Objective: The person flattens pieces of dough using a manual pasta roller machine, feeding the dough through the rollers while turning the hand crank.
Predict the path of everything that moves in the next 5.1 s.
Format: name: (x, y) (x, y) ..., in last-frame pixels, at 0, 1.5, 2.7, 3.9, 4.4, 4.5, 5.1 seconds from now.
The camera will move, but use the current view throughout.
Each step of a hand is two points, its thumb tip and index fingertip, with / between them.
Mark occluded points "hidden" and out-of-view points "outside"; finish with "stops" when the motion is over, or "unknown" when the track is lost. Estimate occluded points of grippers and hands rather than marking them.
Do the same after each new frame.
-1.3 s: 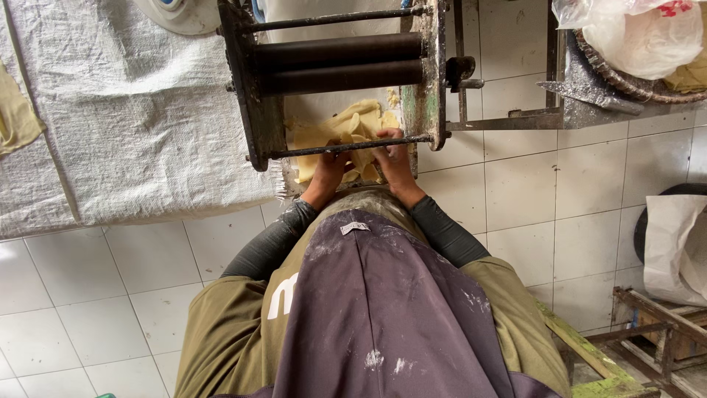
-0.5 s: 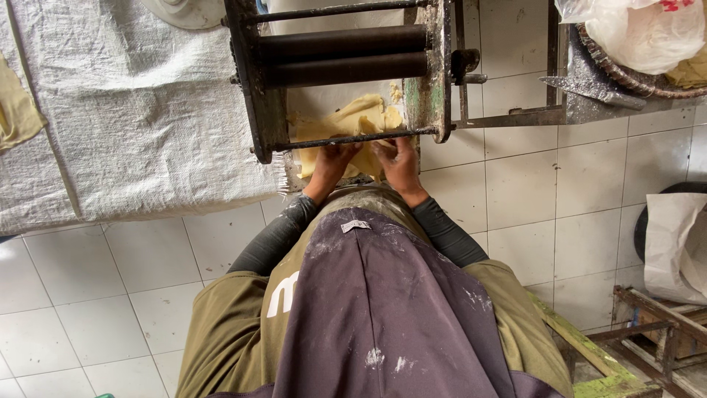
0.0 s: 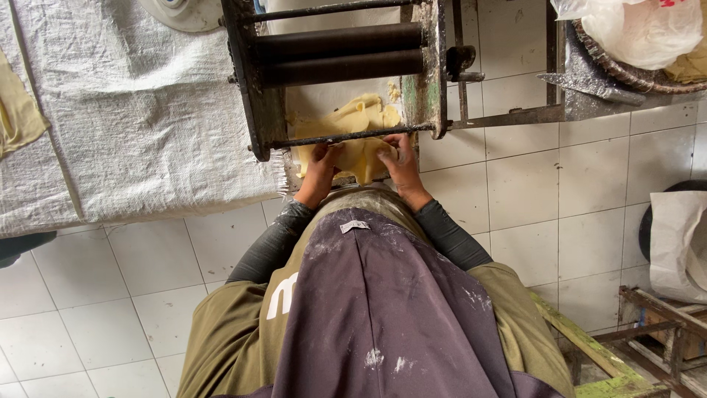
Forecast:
flat yellow dough piece: (356, 158) (353, 159) (315, 170) (370, 188) (376, 165) (377, 163) (419, 140)
left hand: (338, 145)/(340, 140) (354, 154)/(352, 154) (280, 179)/(284, 172) (346, 204)/(356, 179) (388, 151)/(408, 127) (394, 156)/(415, 129) (427, 147)/(433, 103)
right hand: (375, 151)/(385, 140) (368, 152)/(366, 144) (362, 111)/(367, 105) (392, 200)/(393, 191) (360, 123)/(357, 106) (372, 128)/(366, 106) (467, 112)/(470, 79)

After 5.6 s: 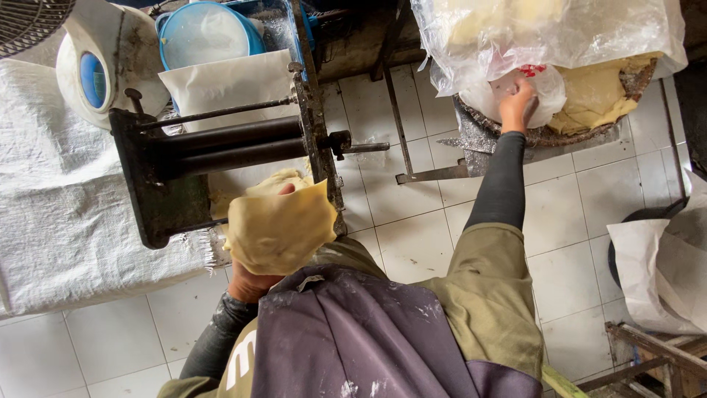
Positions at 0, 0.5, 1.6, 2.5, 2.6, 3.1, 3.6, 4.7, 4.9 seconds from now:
flat yellow dough piece: (281, 227) (275, 221) (218, 201) (210, 240) (195, 240) (203, 278) (240, 249) (210, 251) (210, 251)
yellow dough sheet: (182, 273) (182, 273) (182, 273) (182, 273) (182, 273) (182, 273) (182, 273) (177, 278) (130, 324)
left hand: (302, 237)/(295, 191) (237, 205)/(273, 176) (186, 190)/(214, 152) (258, 221)/(233, 184) (242, 245)/(211, 203) (159, 261)/(203, 249) (188, 248)/(226, 236) (236, 224)/(254, 218) (234, 226)/(267, 218)
right hand: (515, 85)/(513, 76) (507, 68)/(520, 56) (240, 188)/(226, 171) (150, 208)/(159, 164) (177, 200)/(186, 154) (239, 267)/(235, 239) (273, 234)/(278, 235) (239, 256)/(236, 253) (229, 286)/(226, 274)

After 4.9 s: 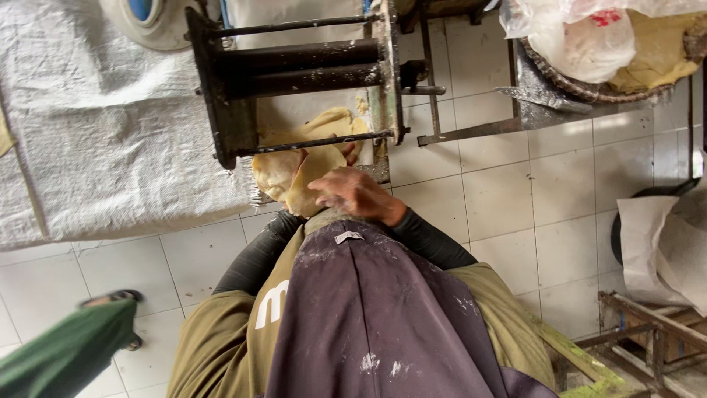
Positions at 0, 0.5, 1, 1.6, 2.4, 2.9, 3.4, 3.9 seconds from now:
yellow dough sheet: (313, 180) (322, 168) (327, 175) (326, 176) (321, 177) (315, 171) (329, 181) (320, 199)
left hand: (315, 147)/(343, 145) (290, 147)/(338, 146) (301, 159)/(324, 157) (304, 156)/(326, 159) (313, 154)/(338, 156) (307, 155)/(330, 155) (309, 159)/(333, 161) (297, 181)/(316, 176)
right hand: (321, 199)/(316, 188) (605, 43)/(609, 31) (594, 38)/(594, 34) (626, 55)/(629, 50) (316, 201)/(311, 170) (304, 202)/(296, 170) (363, 178)/(345, 150) (345, 188)/(343, 178)

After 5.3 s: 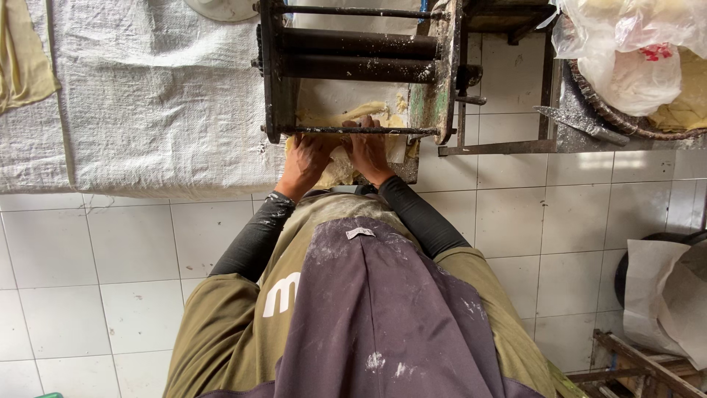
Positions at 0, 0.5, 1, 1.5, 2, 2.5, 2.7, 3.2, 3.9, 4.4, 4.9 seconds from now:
yellow dough sheet: (339, 161) (336, 165) (336, 163) (335, 138) (343, 61) (365, 15) (375, 16) (370, 17) (363, 26) (368, 40) (368, 40)
metal hand crank: (470, 99) (470, 99) (470, 99) (470, 99) (470, 99) (470, 99) (470, 99) (466, 86) (468, 155) (556, 60) outside
left hand: (330, 162)/(335, 141) (341, 149)/(334, 147) (327, 176)/(330, 148) (330, 121)/(323, 108) (373, 29)/(368, 19) outside outside outside outside outside (353, 145)/(372, 127)
right hand: (342, 142)/(347, 117) (346, 163)/(343, 152) (341, 177)/(346, 172) (369, 165)/(374, 159) (378, 73)/(385, 51) (409, 14)/outside (414, 8)/outside (462, 93)/(475, 68) (482, 148)/(486, 155) (590, 26)/(596, 50) (558, 9)/outside

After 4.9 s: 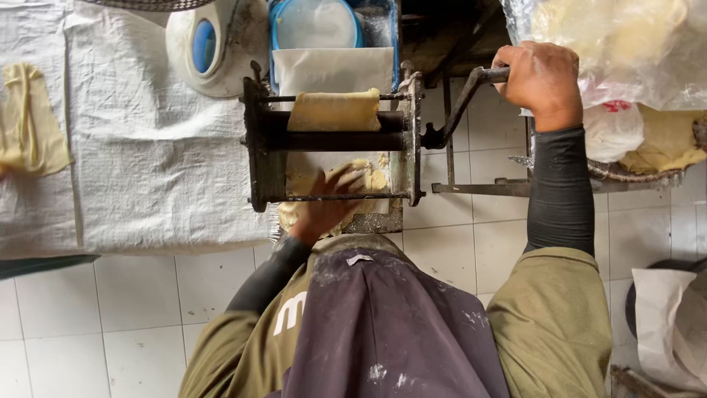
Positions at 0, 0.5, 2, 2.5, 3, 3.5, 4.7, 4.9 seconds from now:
yellow dough sheet: (335, 112) (334, 117) (346, 117) (345, 116) (348, 133) (345, 158) (319, 198) (317, 206)
metal hand crank: (486, 76) (484, 65) (469, 57) (448, 128) (506, 130) (459, 223) (452, 52) (443, 138)
left hand: (337, 195)/(353, 180) (309, 144)/(329, 131) (319, 133)/(332, 122) (327, 138)/(333, 141) (320, 172)/(335, 160) (313, 197)/(322, 190) (284, 241)/(294, 237) (274, 247)/(284, 243)
right hand: (501, 79)/(502, 72) (489, 68)/(496, 57) (468, 63)/(474, 52) (450, 130)/(448, 129) (525, 100)/(530, 103) (469, 213)/(465, 210) (460, 57)/(467, 57) (429, 135)/(440, 141)

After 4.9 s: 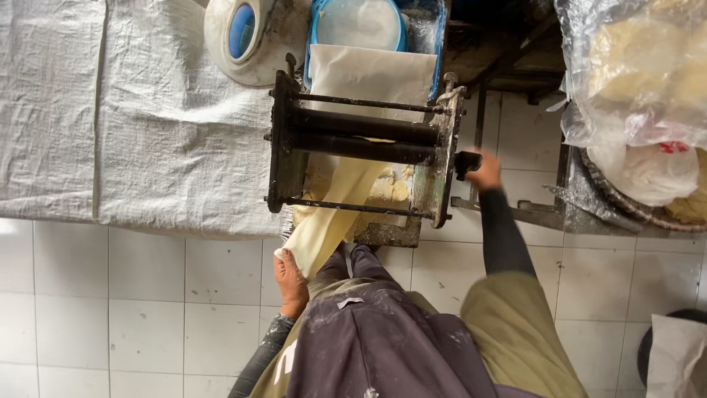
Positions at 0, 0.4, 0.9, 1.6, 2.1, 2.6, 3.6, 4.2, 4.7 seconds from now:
flat yellow dough piece: (302, 216) (302, 216) (302, 216) (302, 216) (302, 216) (321, 227) (288, 251) (318, 349) (366, 199)
yellow dough sheet: (333, 216) (325, 236) (236, 312) (33, 172) stops
metal hand crank: (471, 163) (554, 230) (464, 195) (457, 197) (445, 197) (446, 207) (453, 220) (483, 258) (483, 258)
left hand: (284, 252)/(294, 248) (276, 263)/(286, 256) (164, 334)/(186, 307) (11, 190)/(21, 189) (320, 248)/(322, 230) (309, 231)/(297, 229) (283, 235)/(286, 232) (324, 255)/(325, 241) (375, 140)/(373, 128)
right hand: (457, 158)/(467, 165) (571, 154)/(574, 159) (465, 165)/(465, 166) (462, 183)/(464, 192) (457, 175)/(460, 187) (457, 178)/(459, 188) (455, 184)/(456, 189) (458, 191)/(465, 179) (362, 172)/(364, 148)

